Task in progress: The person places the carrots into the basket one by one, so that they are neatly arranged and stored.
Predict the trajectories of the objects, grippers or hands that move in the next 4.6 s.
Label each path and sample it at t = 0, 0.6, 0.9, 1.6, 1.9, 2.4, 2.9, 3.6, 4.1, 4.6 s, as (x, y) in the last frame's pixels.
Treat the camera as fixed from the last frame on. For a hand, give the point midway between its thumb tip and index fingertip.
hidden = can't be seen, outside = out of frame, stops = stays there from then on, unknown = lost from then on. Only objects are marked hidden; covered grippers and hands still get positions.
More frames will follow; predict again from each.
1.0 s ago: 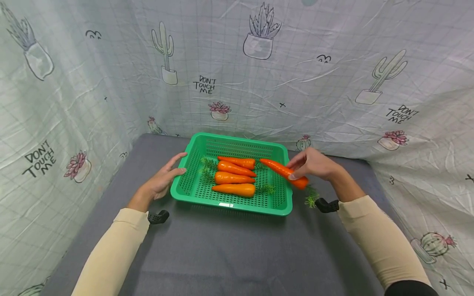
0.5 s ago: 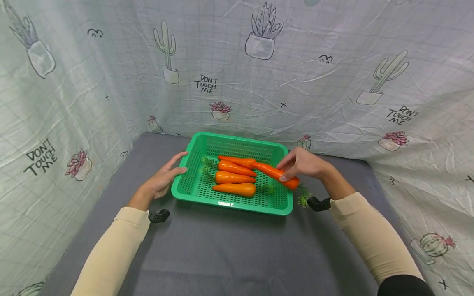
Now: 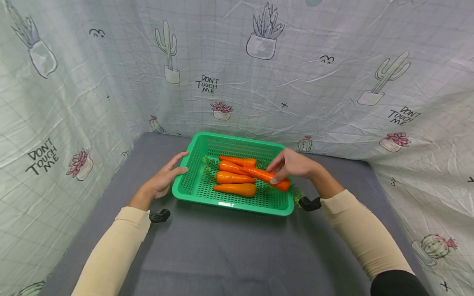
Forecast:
long orange carrot with green leaves: (267, 178) (260, 179) (255, 180) (249, 184) (245, 186) (241, 188) (240, 189) (240, 186) (239, 190) (238, 193)
right hand: (268, 178) (261, 181) (257, 182) (249, 184) (245, 186) (242, 188) (239, 189) (240, 185) (238, 190) (240, 195)

